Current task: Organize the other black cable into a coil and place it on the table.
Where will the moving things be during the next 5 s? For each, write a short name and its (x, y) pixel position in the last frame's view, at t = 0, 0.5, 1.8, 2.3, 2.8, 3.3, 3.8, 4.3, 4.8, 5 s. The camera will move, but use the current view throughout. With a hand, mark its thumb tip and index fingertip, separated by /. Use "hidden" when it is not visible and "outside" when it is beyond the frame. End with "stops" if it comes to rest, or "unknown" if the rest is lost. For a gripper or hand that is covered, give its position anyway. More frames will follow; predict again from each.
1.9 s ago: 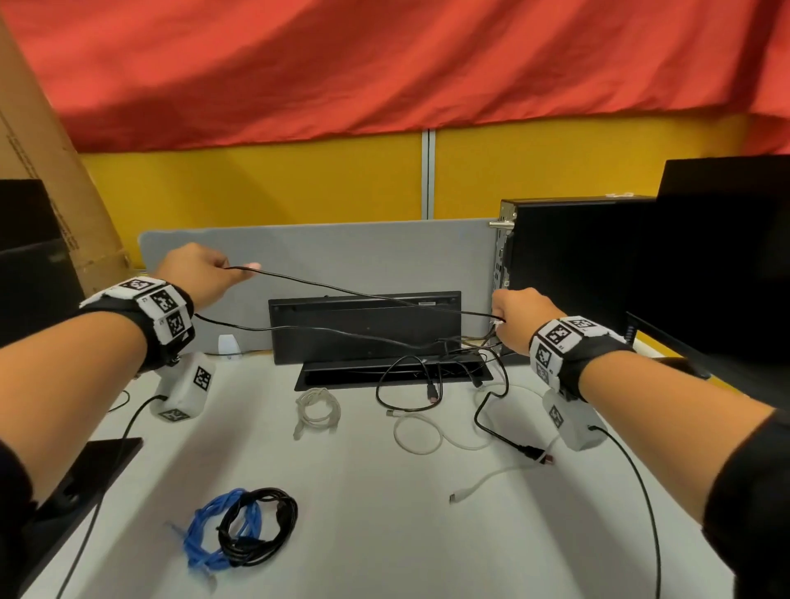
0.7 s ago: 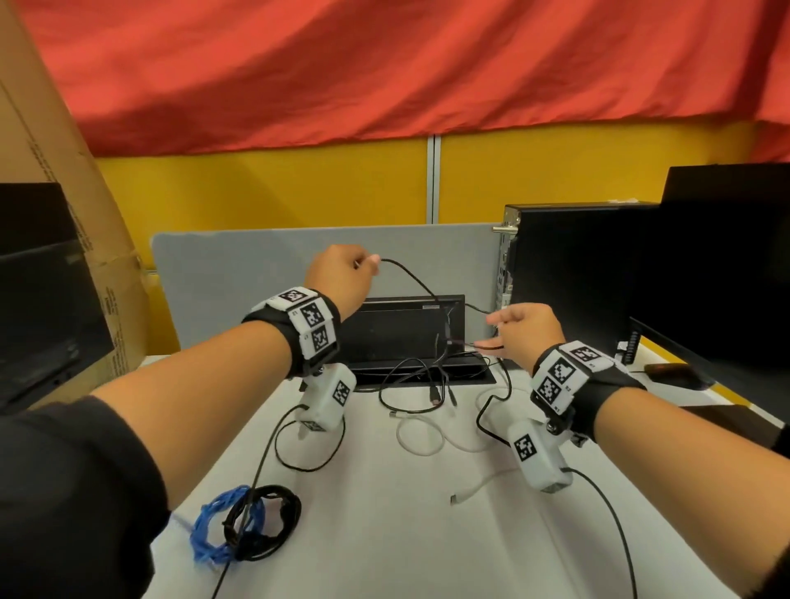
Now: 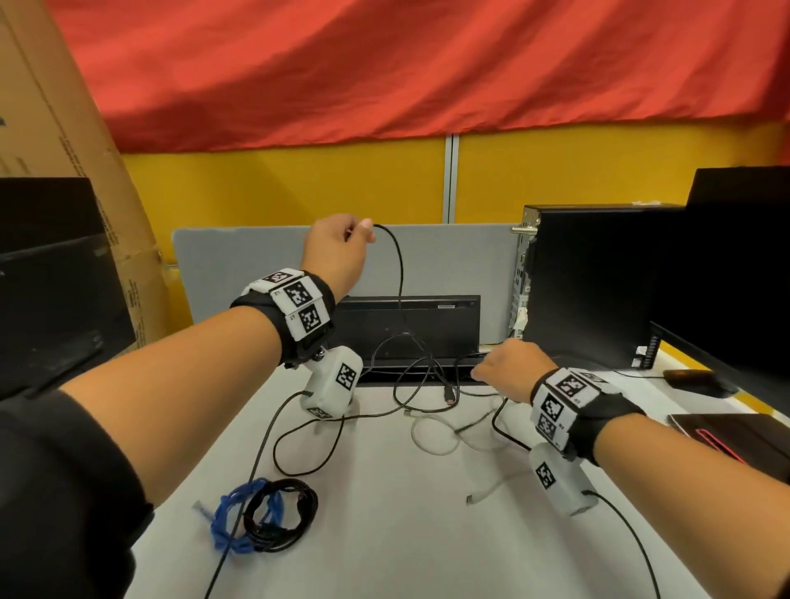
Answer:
thin black USB cable: (402, 315) (436, 311) (445, 271) (447, 290) (432, 294) (444, 285) (429, 314) (432, 297) (446, 303) (453, 305)
left hand: (365, 218)/(372, 238) (362, 218)/(369, 239) (426, 261)/(417, 285) (360, 278)/(350, 299) (435, 289)/(426, 308) (368, 290)/(355, 307) (368, 275)/(357, 296) (411, 287)/(397, 317) (358, 301)/(350, 324) (357, 302)/(355, 322)
right hand: (479, 368)/(491, 387) (461, 334)/(455, 352) (467, 258)/(465, 271) (543, 292)/(541, 305) (429, 296)/(437, 318) (531, 276)/(530, 296) (536, 321)/(534, 329) (453, 289)/(454, 304) (537, 292)/(542, 313) (554, 294)/(558, 314)

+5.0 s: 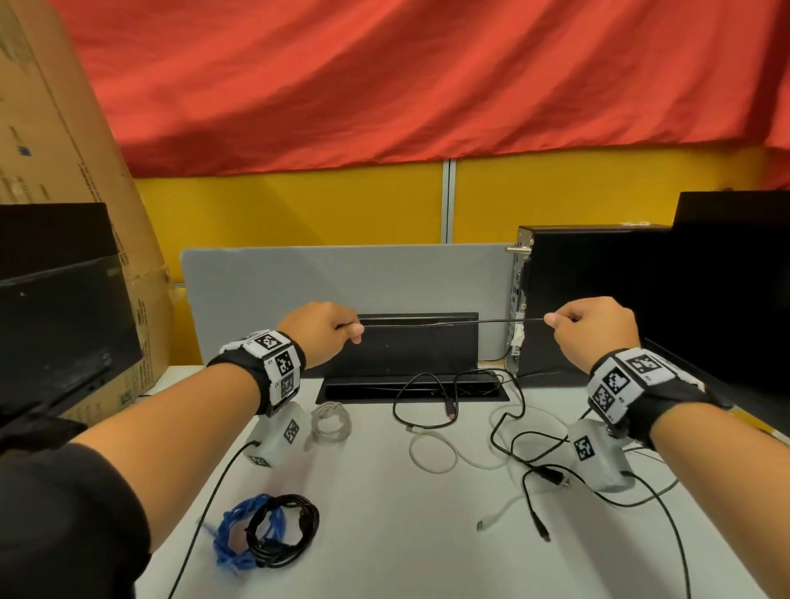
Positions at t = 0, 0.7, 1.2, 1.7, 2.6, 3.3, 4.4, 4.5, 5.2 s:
thin black USB cable: (451, 322) (428, 353) (446, 356) (458, 369) (457, 374) (428, 402) (412, 397) (417, 406) (421, 403)
left hand: (358, 320)/(356, 339) (424, 342)/(421, 364) (406, 365)/(405, 386) (432, 399)/(407, 418) (431, 359)/(453, 355) (413, 427)/(462, 388) (420, 387)/(433, 359) (422, 395)/(449, 382) (435, 370)/(460, 396)
right hand: (548, 312)/(552, 330) (432, 354)/(426, 366) (481, 341)/(476, 348) (491, 347)/(487, 357) (476, 387)/(472, 412) (449, 381)/(458, 410) (429, 422)/(445, 443) (436, 392)/(449, 414) (451, 394)/(444, 419)

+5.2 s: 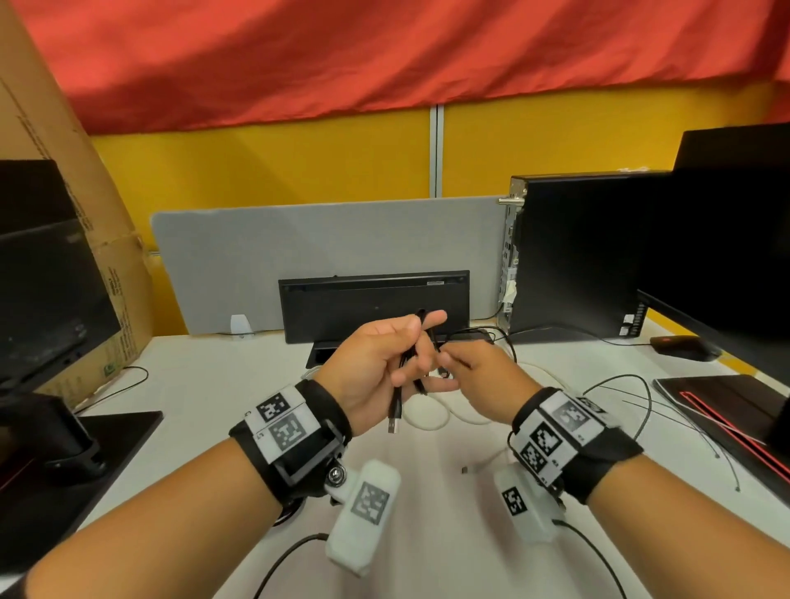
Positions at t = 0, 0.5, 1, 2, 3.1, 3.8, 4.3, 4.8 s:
thin black USB cable: (410, 362) (401, 357) (420, 381) (395, 362) (381, 358) (402, 355) (415, 355) (410, 378)
left hand: (423, 327)/(450, 353) (407, 320)/(407, 301) (431, 345)/(463, 369) (396, 322)/(412, 304) (381, 312)/(395, 303) (405, 352)/(412, 361) (418, 332)/(442, 374) (388, 337)/(389, 377)
right hand: (441, 352)/(435, 377) (415, 398)/(427, 434) (428, 319)/(441, 340) (417, 388)/(434, 414) (401, 406)/(409, 435) (435, 326)/(432, 340) (429, 307)/(421, 319) (404, 363)/(392, 323)

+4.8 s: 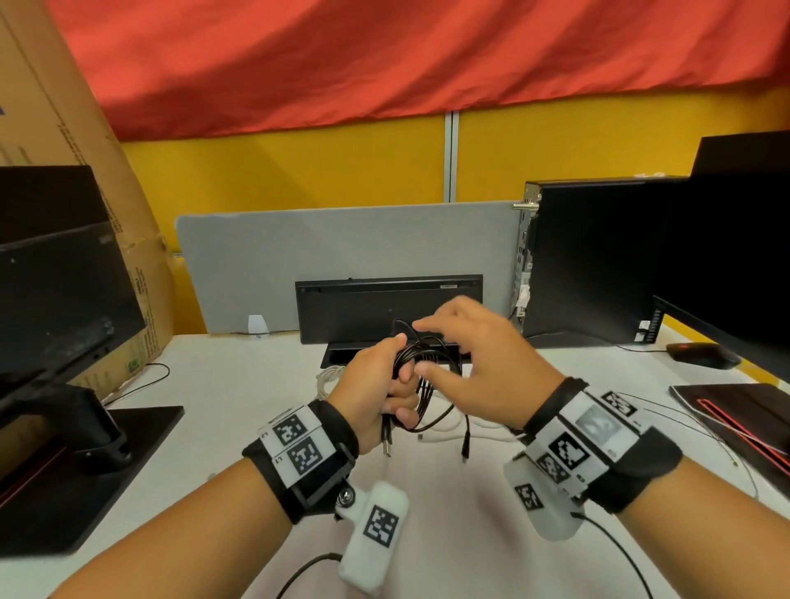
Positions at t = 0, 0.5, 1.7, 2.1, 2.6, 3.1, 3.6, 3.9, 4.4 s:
thin black USB cable: (426, 377) (422, 384) (426, 403) (428, 410) (417, 401) (411, 396) (423, 390) (428, 382) (421, 378)
left hand: (404, 337)/(405, 375) (414, 334)/(412, 378) (420, 356)/(424, 378) (415, 359)/(424, 389) (407, 347)/(414, 377) (397, 349)/(397, 375) (399, 345)/(406, 368) (401, 337)/(413, 361) (393, 335)/(409, 359)
right hand: (420, 362)/(409, 323) (427, 364)/(435, 366) (421, 380)/(420, 365) (443, 353)/(451, 385) (431, 380)/(435, 414) (447, 357)/(438, 379) (472, 364)/(458, 365) (445, 372)/(433, 377) (436, 352)/(418, 361)

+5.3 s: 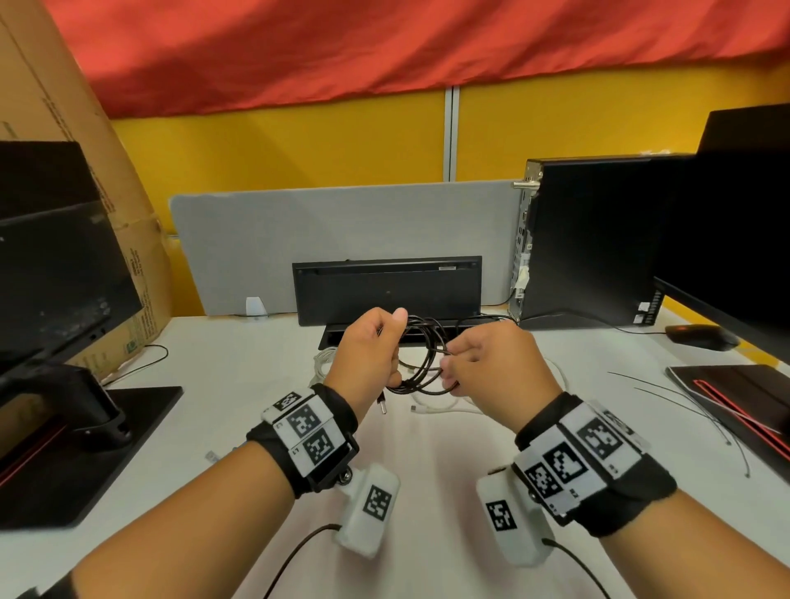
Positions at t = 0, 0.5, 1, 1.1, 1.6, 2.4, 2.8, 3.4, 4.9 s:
thin black USB cable: (416, 354) (409, 357) (411, 347) (412, 347) (421, 343) (431, 371) (428, 357) (411, 357) (429, 353)
left hand: (402, 311)/(399, 338) (387, 311)/(385, 341) (380, 301)/(386, 329) (379, 303)/(387, 330) (392, 308)/(405, 330) (438, 325)/(444, 341) (424, 313)/(434, 318) (408, 312)/(417, 318) (404, 326)/(426, 331)
right hand: (446, 356)/(441, 352) (457, 344)/(441, 359) (441, 349)/(428, 362) (442, 349)/(423, 347) (440, 346)/(443, 315) (426, 368)/(428, 324) (448, 345)/(447, 360) (454, 331)/(447, 341) (445, 363)/(422, 353)

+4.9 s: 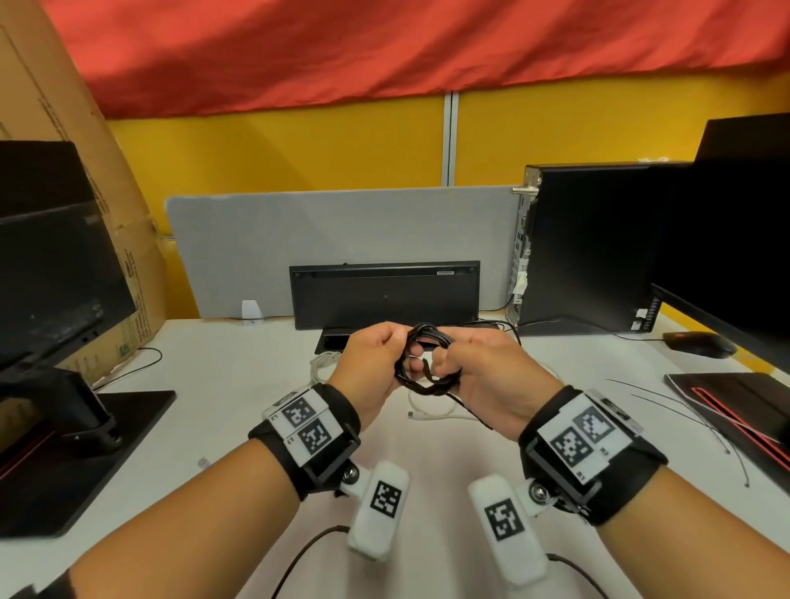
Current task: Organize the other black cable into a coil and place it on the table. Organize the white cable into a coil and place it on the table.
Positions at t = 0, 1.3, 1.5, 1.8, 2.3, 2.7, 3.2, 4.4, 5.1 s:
thin black USB cable: (427, 359) (422, 351) (419, 350) (423, 346) (445, 346) (407, 339) (362, 359) (308, 470) hidden
left hand: (402, 332)/(424, 337) (401, 313)/(418, 327) (397, 315)/(416, 327) (396, 312)/(416, 326) (415, 330)/(436, 336) (376, 324)/(395, 330) (336, 341)/(352, 350) (300, 442)/(291, 441) (427, 409)/(423, 406)
right hand: (443, 370)/(421, 359) (455, 350)/(441, 347) (435, 346)/(429, 340) (428, 349)/(443, 318) (453, 327)/(448, 305) (424, 357)/(418, 321) (385, 362)/(374, 358) (333, 457)/(345, 452) (484, 430)/(491, 418)

